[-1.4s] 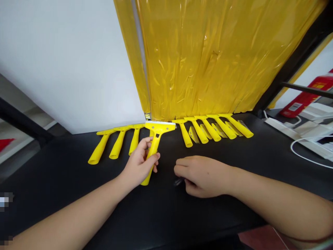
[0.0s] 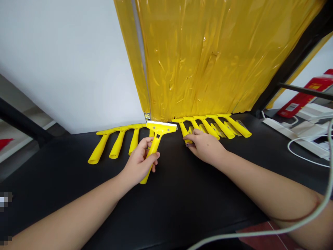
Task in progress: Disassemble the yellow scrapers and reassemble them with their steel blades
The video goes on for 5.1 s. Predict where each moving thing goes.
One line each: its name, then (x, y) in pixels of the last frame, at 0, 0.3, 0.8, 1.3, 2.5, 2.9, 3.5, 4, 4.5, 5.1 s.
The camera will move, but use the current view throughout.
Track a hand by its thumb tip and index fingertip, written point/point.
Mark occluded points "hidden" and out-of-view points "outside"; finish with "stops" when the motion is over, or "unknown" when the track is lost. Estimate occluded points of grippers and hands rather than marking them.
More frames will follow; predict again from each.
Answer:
yellow scraper: (155, 144) (155, 143) (155, 143) (155, 146) (176, 173) stops
small dark-handled screwdriver: hidden hidden (180, 173) (181, 176) (184, 146) (185, 147) (186, 147) stops
left hand: (160, 153)/(156, 140) (160, 152)/(156, 140) (161, 152)/(156, 140) (161, 153)/(157, 140) (166, 179)/(178, 175) (167, 181)/(179, 176) (168, 182)/(178, 175) (166, 182)/(185, 175) (168, 181)/(182, 175) (168, 180)/(182, 176)
right hand: (189, 144)/(184, 140) (188, 146)/(183, 139) (182, 177)/(175, 172) (182, 180)/(178, 179) (185, 145)/(182, 135) (186, 145)/(183, 134) (187, 145)/(184, 135) (187, 144)/(186, 134) (186, 147)/(184, 138) (187, 144)/(190, 142)

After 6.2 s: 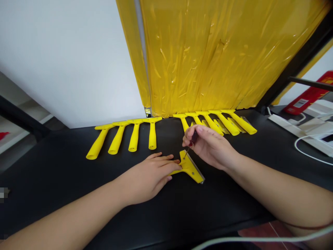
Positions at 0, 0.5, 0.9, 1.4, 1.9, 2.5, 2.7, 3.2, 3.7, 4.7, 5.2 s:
small dark-handled screwdriver: (191, 143) (191, 142) (191, 144) (193, 144) (191, 144) (192, 144) (203, 139) (201, 154) (202, 154) (197, 157) (197, 157)
right hand: (195, 128)/(191, 137) (196, 128)/(195, 135) (198, 127)/(198, 134) (197, 127)/(197, 135) (197, 129)/(197, 136) (197, 125)/(193, 136) (214, 112)/(210, 128) (204, 131)/(207, 143) (202, 135)/(205, 144) (195, 155)/(205, 148) (196, 153)/(192, 157)

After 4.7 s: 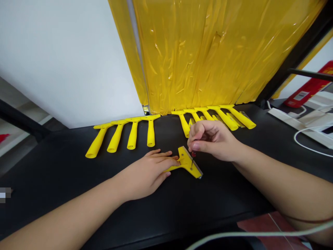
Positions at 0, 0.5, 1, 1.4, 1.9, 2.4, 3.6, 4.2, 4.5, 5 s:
yellow scraper: (177, 165) (178, 165) (177, 165) (178, 165) (177, 165) (177, 165) (177, 164) (175, 155) (168, 145) (168, 147)
small dark-handled screwdriver: (194, 152) (193, 153) (195, 153) (196, 151) (197, 149) (198, 146) (201, 144) (209, 133) (202, 134) (196, 142)
left hand: (168, 172)/(181, 168) (168, 173)/(182, 166) (168, 172)/(182, 165) (168, 172)/(182, 166) (168, 172)/(183, 165) (167, 173)/(183, 165) (167, 172)/(182, 165) (167, 165)/(177, 156) (161, 155)/(171, 146) (161, 156)/(170, 149)
right hand: (191, 150)/(201, 144) (191, 148)/(188, 152) (197, 142)/(196, 155) (198, 138)/(199, 148) (195, 129)/(200, 148) (193, 125)/(193, 145) (191, 126)/(199, 149) (206, 109)/(205, 122) (184, 141)/(187, 135) (183, 153)/(181, 145)

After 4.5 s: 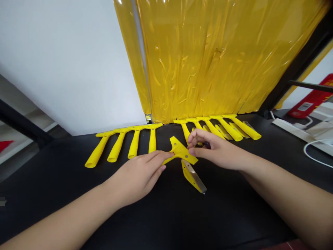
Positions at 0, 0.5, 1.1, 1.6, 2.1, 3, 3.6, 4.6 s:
yellow scraper: (171, 156) (170, 158) (172, 159) (172, 160) (161, 151) (175, 165) (177, 169) (159, 151)
small dark-handled screwdriver: (206, 145) (200, 153) (200, 153) (197, 154) (201, 151) (202, 154) (200, 154) (197, 166)
left hand: (163, 167)/(174, 157) (163, 168)/(173, 160) (165, 170)/(175, 160) (164, 170)/(175, 161) (158, 161)/(164, 151) (163, 176)/(177, 168) (167, 179)/(179, 173) (154, 160)/(160, 151)
right hand: (188, 152)/(190, 146) (186, 165)/(184, 156) (184, 167)/(185, 164) (183, 167)/(186, 164) (189, 159)/(189, 160) (184, 157)/(181, 154) (182, 162)/(182, 163) (190, 172)/(189, 175)

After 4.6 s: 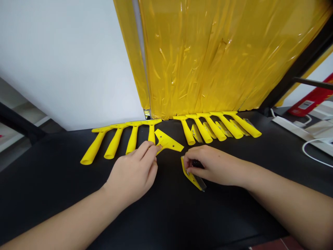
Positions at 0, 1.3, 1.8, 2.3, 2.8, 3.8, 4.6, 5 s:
yellow scraper: (158, 149) (157, 148) (157, 147) (157, 147) (156, 146) (152, 134) (170, 133) (171, 132)
small dark-handled screwdriver: (197, 164) (228, 158) (223, 158) (223, 158) (216, 156) (229, 144) stops
yellow clamp plate with steel blade: (193, 176) (181, 151) (180, 139) stops
left hand: (153, 157)/(160, 149) (152, 156)/(158, 147) (152, 156)/(158, 146) (152, 156)/(158, 147) (151, 155)/(157, 146) (150, 148)/(160, 143) (174, 131)/(173, 131) (176, 132)/(175, 128)
right hand: (190, 170)/(189, 173) (185, 167)/(180, 157) (182, 160)/(179, 152) (180, 158)/(183, 153) (178, 166)/(174, 165) (190, 142)/(188, 138) stops

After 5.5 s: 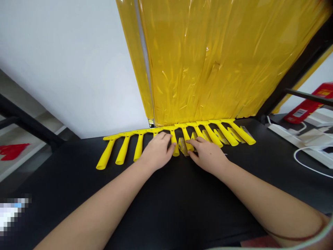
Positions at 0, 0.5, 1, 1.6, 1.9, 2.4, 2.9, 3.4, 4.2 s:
small dark-handled screwdriver: (226, 154) hidden hidden (196, 150) (191, 155) (190, 156) (190, 156) (191, 157) (187, 157)
yellow scraper: (156, 135) (157, 144) (146, 148) (174, 183) (174, 179) (173, 176) stops
left hand: (174, 143)/(173, 138) (161, 144)/(159, 138) (148, 153)/(150, 140) (151, 196)/(168, 180) (175, 187)/(178, 177) (176, 187)/(179, 185) (175, 189)/(179, 190) stops
right hand: (191, 151)/(187, 142) (188, 155)/(185, 147) (189, 151)/(187, 143) (196, 145)/(192, 139) (190, 150)/(186, 147) (187, 156)/(184, 151) (187, 156)/(185, 152) (188, 157)/(186, 153) (187, 158)/(191, 153)

